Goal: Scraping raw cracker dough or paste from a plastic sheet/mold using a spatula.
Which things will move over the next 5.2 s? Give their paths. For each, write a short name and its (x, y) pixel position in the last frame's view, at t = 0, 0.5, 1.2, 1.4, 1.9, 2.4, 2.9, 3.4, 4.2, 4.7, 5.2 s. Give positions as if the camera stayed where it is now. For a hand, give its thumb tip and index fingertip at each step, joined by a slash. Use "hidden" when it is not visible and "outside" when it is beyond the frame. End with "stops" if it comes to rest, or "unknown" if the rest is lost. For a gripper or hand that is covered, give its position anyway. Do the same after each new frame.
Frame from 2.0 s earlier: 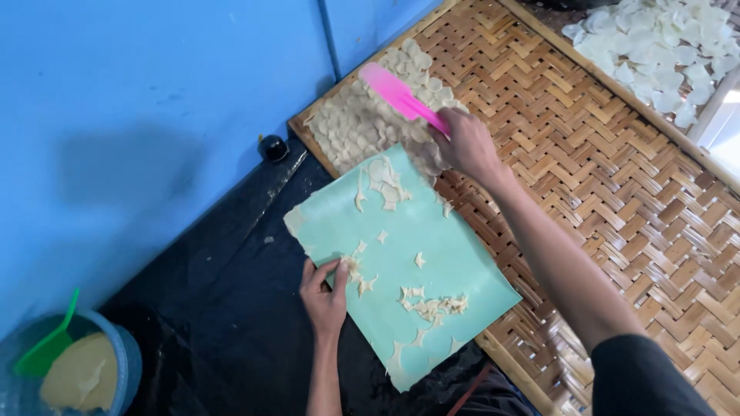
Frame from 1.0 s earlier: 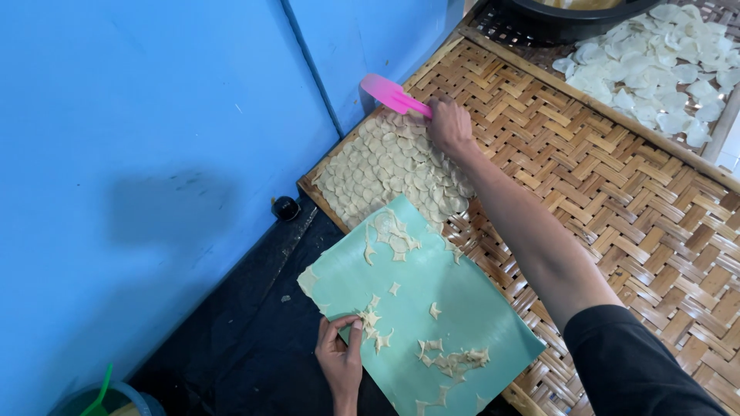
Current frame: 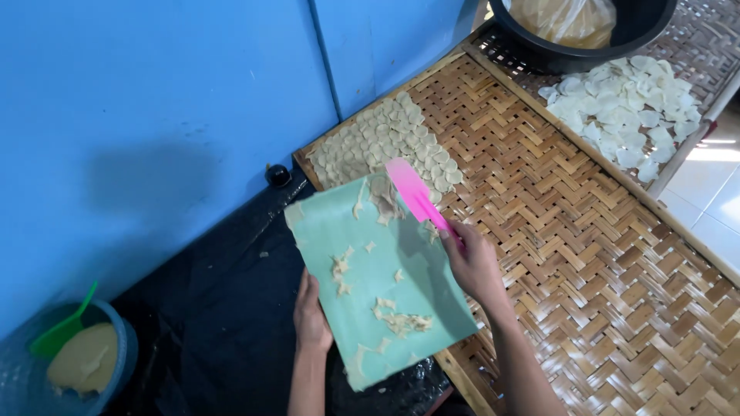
pink spatula: (419, 201) (440, 217) (412, 176) (427, 172) (443, 220) (368, 314) (410, 190) (415, 178) (401, 195) (423, 171) (379, 245)
mint green plastic sheet: (379, 275) (374, 277) (383, 278) (384, 279) (388, 287) stops
pile of dough scraps: (401, 319) (390, 325) (403, 329) (401, 331) stops
left hand: (312, 275)/(317, 256) (305, 266)/(320, 256) (319, 270)/(331, 258) (319, 269)/(333, 258) (320, 271)/(334, 261) (320, 275)/(333, 265) (322, 269)/(335, 257) stops
right hand: (445, 233)/(448, 222) (431, 260)/(450, 253) (417, 211)/(423, 209) (427, 209)/(436, 212) (443, 253)/(447, 253) (402, 334)/(393, 322) (407, 223)/(420, 224) (419, 211)/(425, 215) (404, 230)/(417, 227) (423, 207)/(428, 208) (409, 264)/(407, 262)

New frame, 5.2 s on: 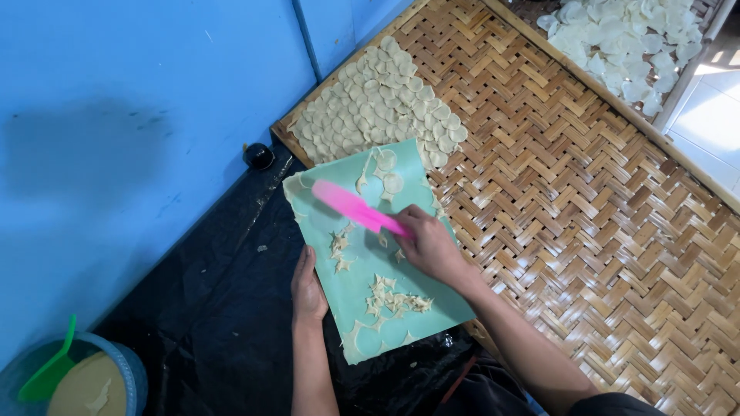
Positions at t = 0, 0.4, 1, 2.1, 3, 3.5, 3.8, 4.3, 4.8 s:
pink spatula: (363, 213) (407, 195) (406, 203) (428, 216) (412, 237) (437, 246) (441, 212) (419, 197) (415, 195)
round dough disc: (385, 159) (385, 158) (385, 157) (382, 155) (379, 155) (376, 157) (374, 152) stops
right hand: (397, 229)/(394, 226) (419, 230)/(424, 232) (421, 231)/(418, 218) (457, 244)/(449, 224) (443, 257)/(432, 236) (469, 257)/(464, 248) (472, 237)/(467, 227) (449, 214)/(450, 211) (446, 212)/(446, 211)

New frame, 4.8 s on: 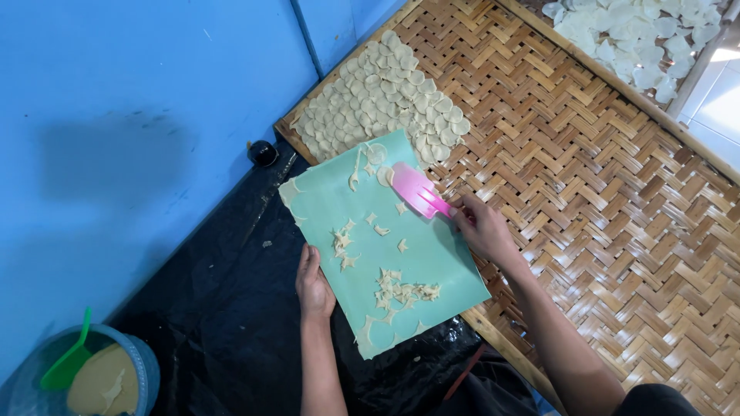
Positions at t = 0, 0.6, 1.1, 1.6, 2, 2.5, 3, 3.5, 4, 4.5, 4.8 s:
pink spatula: (422, 194) (450, 128) (437, 91) (447, 81) (438, 136) (426, 183) (406, 179) stops
pile of dough scraps: (404, 291) (404, 292) (402, 290) (404, 289) (402, 289) (407, 289) (412, 280) stops
round dough disc: (387, 176) (427, 96) (421, 67) hidden hidden hidden hidden hidden hidden hidden hidden
right hand: (453, 210)/(454, 210) (473, 156)/(470, 158) (454, 111)/(457, 107) (466, 108)/(466, 92) (467, 168)/(464, 149) (456, 209)/(454, 196) (432, 203)/(430, 194) (431, 207)/(428, 200) (433, 201)/(434, 192) (428, 201)/(424, 198) (433, 202)/(423, 197)

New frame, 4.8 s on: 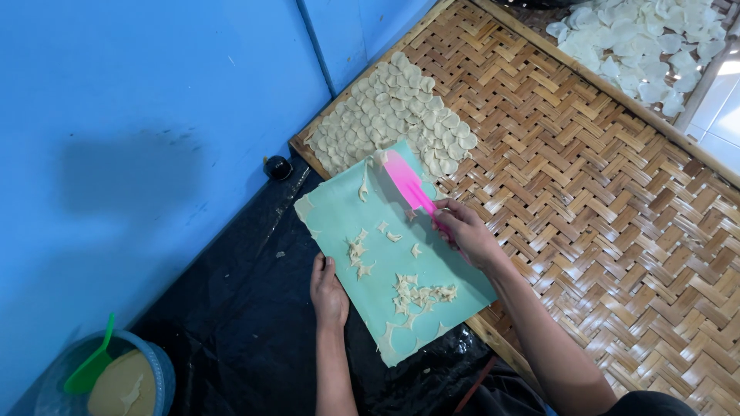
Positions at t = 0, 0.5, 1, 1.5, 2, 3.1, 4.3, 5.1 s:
pink spatula: (412, 191) (386, 239) (377, 261) (430, 164) (456, 108) (466, 140) (355, 257) (341, 260)
mint green plastic sheet: (398, 251) (393, 251) (399, 255) (403, 253) (405, 253) (403, 255) (297, 321) (281, 330)
pile of dough scraps: (421, 295) (418, 297) (414, 300) (429, 296) (430, 296) (429, 297) (334, 364) (289, 388)
round dough disc: (380, 158) (348, 217) (340, 241) (408, 134) (436, 87) hidden hidden hidden
left hand: (329, 258)/(338, 247) (338, 261)/(336, 245) (341, 264)/(342, 261) (350, 262)/(349, 257) (351, 262)/(349, 258) (332, 262)/(334, 249) outside outside/(308, 406)
right hand: (437, 215)/(428, 210) (420, 259)/(412, 261) (410, 277)/(401, 279) (457, 192)/(452, 190) (477, 127)/(476, 125) (494, 167)/(490, 158) (391, 272)/(382, 256) (386, 260)/(358, 247)

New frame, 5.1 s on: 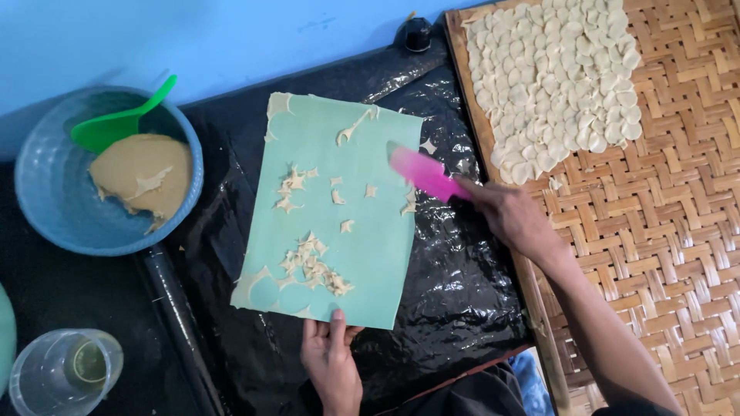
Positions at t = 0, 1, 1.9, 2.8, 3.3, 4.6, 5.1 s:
pink spatula: (431, 178) (426, 135) (340, 125) (390, 195) (418, 204) (418, 236) (440, 228)
mint green plastic sheet: (333, 210) (339, 211) (361, 227) (369, 210) (369, 191) (372, 173) (358, 171)
pile of dough scraps: (313, 266) (325, 265) (346, 272) (350, 254) (353, 243) (357, 231) (356, 233)
left hand: (338, 313)/(326, 291) (351, 309)/(336, 292) (370, 321)/(352, 300) (378, 306)/(365, 288) (387, 289)/(369, 271) (298, 121)/(276, 99) (293, 127)/(284, 136)
right hand: (478, 204)/(458, 176) (452, 171)/(448, 143) (389, 143)/(366, 122) (446, 214)/(422, 193) (465, 237)/(453, 209) (456, 272)/(452, 247) (474, 271)/(470, 237)

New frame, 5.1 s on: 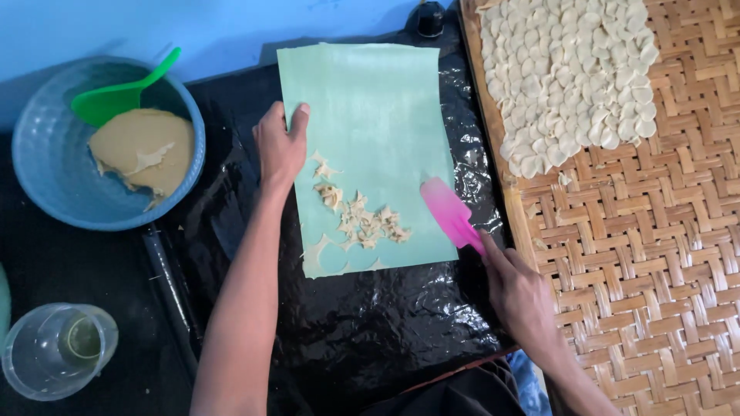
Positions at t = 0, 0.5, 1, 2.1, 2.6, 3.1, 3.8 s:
pink spatula: (454, 218) (381, 270) (403, 224) (355, 195) (412, 148) (412, 211) (405, 203)
mint green plastic sheet: (370, 159) (364, 153) (366, 153) (386, 152) (384, 160) (386, 166) (376, 161)
pile of dough scraps: (367, 221) (349, 238) (371, 193) (381, 190) (383, 195) (380, 219) (370, 215)
left hand: (308, 109)/(298, 119) (287, 120)/(286, 135) (288, 119)/(288, 132) (298, 127)/(297, 142) (297, 127)/(296, 142) (296, 131)/(296, 143) (289, 124)/(287, 140)
right hand: (487, 262)/(484, 229) (417, 309)/(409, 274) (440, 264)/(431, 231) (411, 254)/(388, 210) (459, 180)/(447, 154) (468, 231)/(444, 210) (456, 215)/(432, 199)

